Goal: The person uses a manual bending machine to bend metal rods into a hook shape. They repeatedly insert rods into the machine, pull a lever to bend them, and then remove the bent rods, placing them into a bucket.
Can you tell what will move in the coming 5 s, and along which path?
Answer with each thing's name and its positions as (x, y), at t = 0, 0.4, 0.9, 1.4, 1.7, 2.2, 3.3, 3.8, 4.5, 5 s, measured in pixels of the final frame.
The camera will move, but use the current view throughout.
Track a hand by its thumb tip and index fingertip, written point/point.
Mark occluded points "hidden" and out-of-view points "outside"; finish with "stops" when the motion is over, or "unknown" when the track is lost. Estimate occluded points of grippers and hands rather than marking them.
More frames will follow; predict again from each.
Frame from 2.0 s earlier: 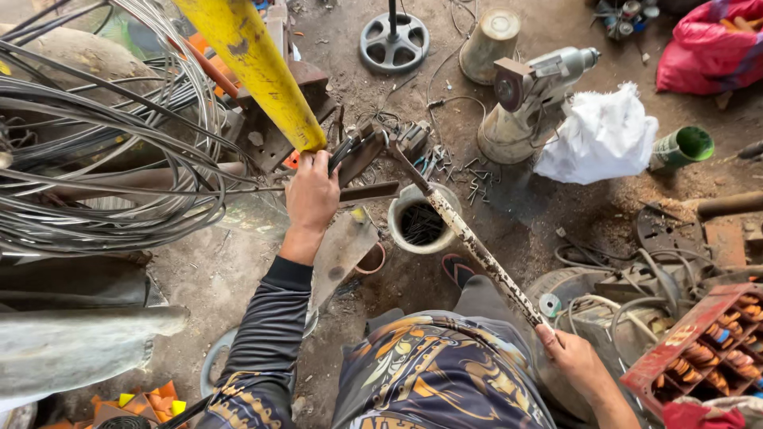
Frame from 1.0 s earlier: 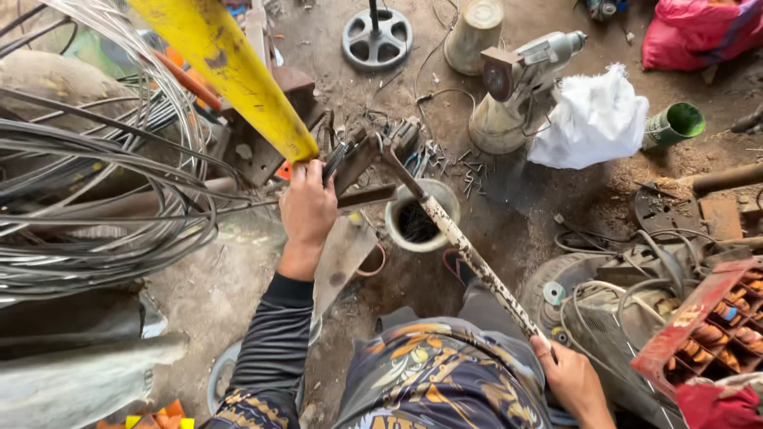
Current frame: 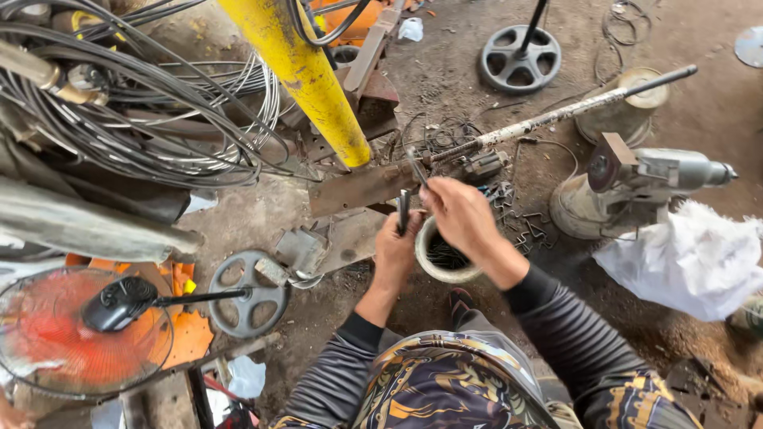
long metal lever with chipped white paint: (560, 114) (560, 114) (558, 122) (569, 199) (543, 274) (509, 307) (480, 327) (475, 326) (548, 267) (571, 198)
bunch of short straight metal rods: (403, 212) (386, 165) (393, 168) (383, 158) (375, 158) (356, 157) (394, 190) (399, 177) (400, 203) (413, 236)
short metal rod with hooked end: (418, 170) (422, 151) hidden hidden hidden hidden hidden hidden hidden (442, 204)
left hand: (415, 215)/(418, 217) (396, 166)/(390, 158) (402, 177)/(395, 159) (391, 175)/(390, 160) (377, 175)/(387, 158) (373, 174)/(384, 161) (417, 198)/(417, 207) (418, 195)/(419, 204) (414, 206)/(417, 210) (437, 240)/(442, 241)
right hand: (423, 194)/(428, 191) (437, 167)/(437, 162) (545, 109)/(549, 132) (669, 207)/(675, 226) (639, 328)/(635, 354) (581, 403)/(572, 423) (539, 415)/(530, 426) (522, 425)/outside (627, 302)/(625, 322) (641, 191)/(647, 210)

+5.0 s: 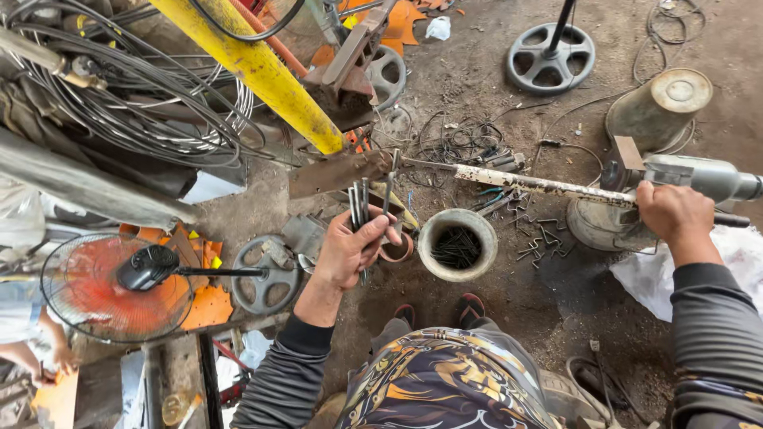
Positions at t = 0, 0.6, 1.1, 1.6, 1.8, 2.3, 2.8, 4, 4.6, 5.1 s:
long metal lever with chipped white paint: (566, 189) (569, 184) (563, 182) (566, 185) (570, 198) (496, 291) (449, 312) (570, 246) (567, 225) (566, 165)
bunch of short straight metal rods: (359, 214) (414, 220) (381, 205) (382, 182) (377, 182) (367, 178) (370, 170) (446, 280) (421, 242) (375, 173)
short metal rod with hooked end: (390, 185) (428, 184) (390, 173) (390, 168) (389, 165) (383, 168) (382, 165) hidden hidden hidden
left hand: (381, 219)/(389, 222) (438, 222)/(437, 223) (402, 200)/(403, 206) (399, 182)/(402, 193) (394, 183)/(395, 190) (384, 183)/(383, 191) (388, 178)/(386, 181) (456, 286)/(455, 290) (427, 246)/(422, 242) (378, 174)/(374, 163)
right hand: (647, 184)/(657, 207) (644, 170)/(654, 193) (650, 170)/(659, 194) (649, 177)/(662, 197) (655, 198)/(664, 216) (553, 365)/(558, 373) (473, 412)/(469, 427) (668, 268)/(669, 295) (659, 227)/(663, 254) (624, 136)/(622, 144)

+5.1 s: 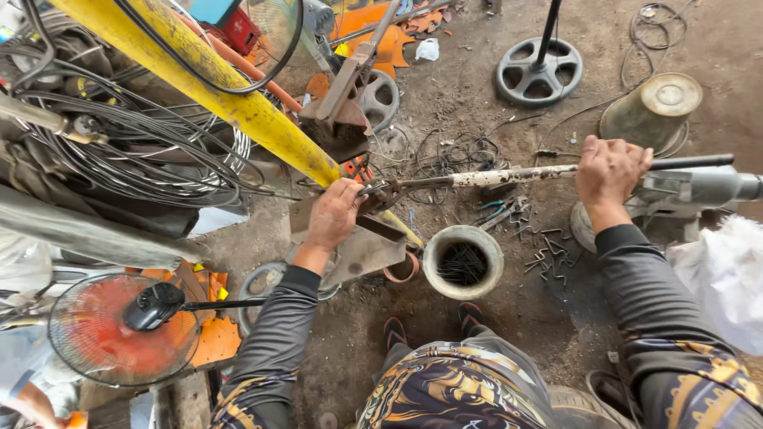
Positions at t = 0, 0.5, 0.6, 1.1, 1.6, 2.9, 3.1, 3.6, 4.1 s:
long metal lever with chipped white paint: (551, 172) (547, 152) (547, 153) (551, 155) (561, 169) (570, 185) (587, 195) (554, 294) (449, 335)
bunch of short straight metal rods: (361, 194) (320, 216) (321, 211) (325, 206) (323, 202) (329, 210) (332, 199) (332, 184) (340, 184)
left hand: (364, 195)/(360, 185) (326, 218)/(324, 203) (327, 214)/(326, 201) (330, 206)/(327, 196) (328, 205)/(326, 195) (325, 207)/(326, 195) (328, 204)/(329, 191) (333, 190)/(330, 180) (335, 192)/(331, 180)
right hand: (603, 141)/(603, 149) (589, 115)/(593, 133) (588, 114)/(593, 134) (593, 120)/(596, 141) (600, 142)/(606, 163) (648, 162)/(661, 176) (671, 184)/(681, 205) (623, 365)/(627, 382) outside

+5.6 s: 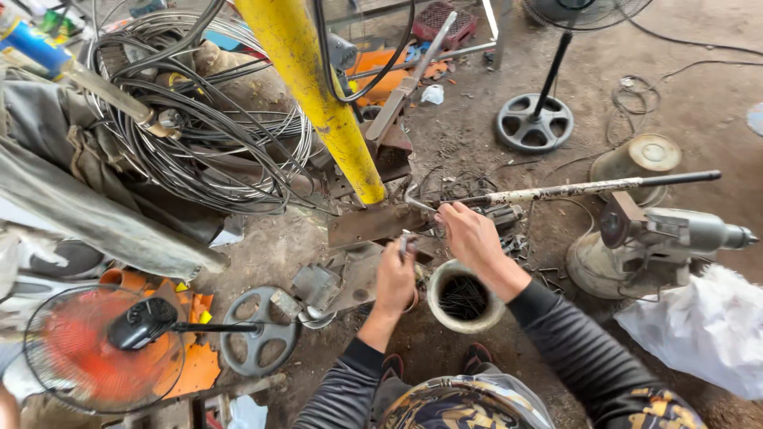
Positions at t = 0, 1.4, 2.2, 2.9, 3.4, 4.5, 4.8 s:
long metal lever with chipped white paint: (572, 189) (590, 224) (519, 339) (516, 356) (508, 357) (532, 340) (564, 297)
bunch of short straight metal rods: (403, 247) (402, 203) (348, 198) (360, 178) (397, 212) (425, 213) (416, 211)
left hand: (413, 243)/(415, 239) (416, 215)/(407, 200) (367, 204)/(376, 196) (366, 187)/(374, 183) (408, 223)/(410, 238) (434, 226)/(431, 229) (429, 223)/(437, 227)
right hand: (444, 220)/(444, 216) (655, 213)/(665, 229) (584, 420)/(579, 428) outside outside outside (656, 337)/(655, 353)

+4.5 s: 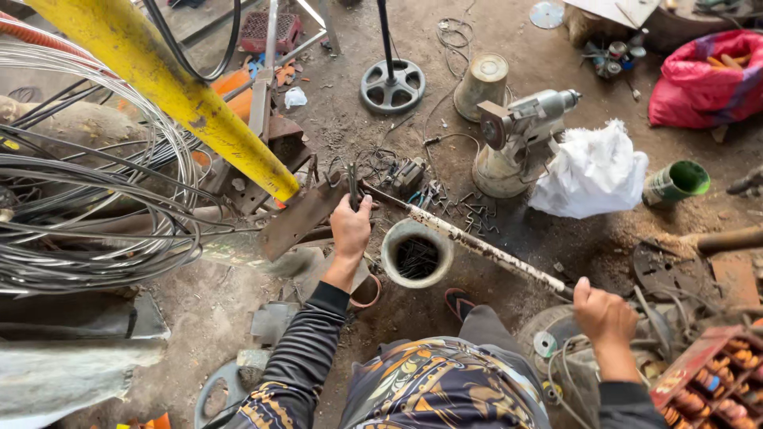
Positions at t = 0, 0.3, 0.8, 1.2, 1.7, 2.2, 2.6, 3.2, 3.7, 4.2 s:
long metal lever with chipped white paint: (495, 254) (498, 208) (470, 156) (464, 148) (473, 156) (489, 238) (479, 286) (461, 309) (464, 310) (476, 292)
bunch of short straight metal rods: (354, 189) (347, 181) (378, 180) (379, 196) (349, 203) (352, 190) (353, 197) (348, 198) (356, 200) (361, 204)
short metal rod with hooked end: hidden (356, 171) (384, 161) (384, 160) (352, 186) (360, 176) (364, 184) (357, 189) (364, 193) (365, 193)
left hand: (368, 195)/(367, 202) (363, 186)/(373, 187) (403, 188)/(410, 189) (394, 200)/(406, 196) (368, 199)/(370, 204) (374, 187)/(379, 190) (375, 195)/(379, 199) (369, 196)/(375, 203) (376, 199)/(379, 207) (378, 201)/(386, 212)
right hand: (585, 280)/(586, 299) (573, 197)/(579, 211) (533, 117)/(542, 130) (515, 103)/(527, 121) (530, 116)/(542, 128) (578, 247)/(571, 241) (565, 315)/(565, 319) (535, 382)/(539, 390) (526, 376)/(533, 385) (545, 336)/(560, 344)

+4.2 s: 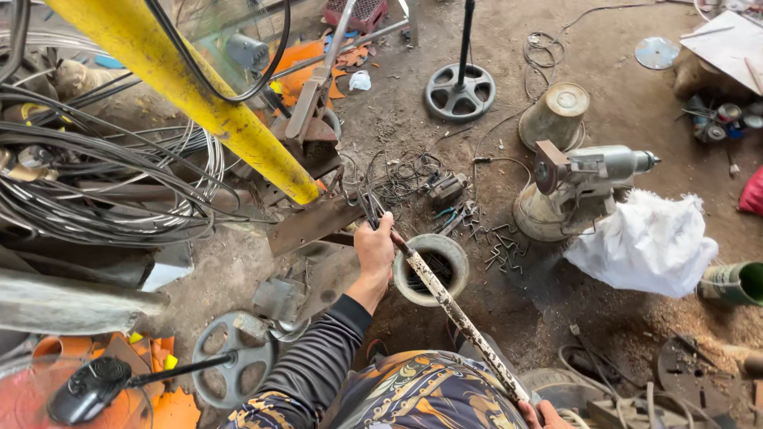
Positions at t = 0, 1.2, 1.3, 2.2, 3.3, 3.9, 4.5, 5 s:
long metal lever with chipped white paint: (465, 324) (490, 284) (490, 286) (491, 308) (467, 335) (528, 281) (527, 196) (504, 158)
bunch of short straight metal rods: (371, 211) (384, 199) (389, 198) (396, 203) (360, 212) (502, 204) (349, 206) (343, 215)
left hand: (388, 214)/(392, 226) (397, 200)/(400, 214) (399, 200)/(399, 213) (409, 210)/(410, 224) (381, 216)/(387, 220) (501, 216)/(494, 212) (354, 210)/(348, 202) (345, 218)/(340, 210)
right hand: (516, 394)/(530, 406) (553, 320)/(569, 331) (550, 322)/(565, 333) (563, 377)/(582, 386) (526, 411)/(534, 426) (598, 320)/(616, 327) (597, 186)/(598, 194) (559, 123)/(559, 132)

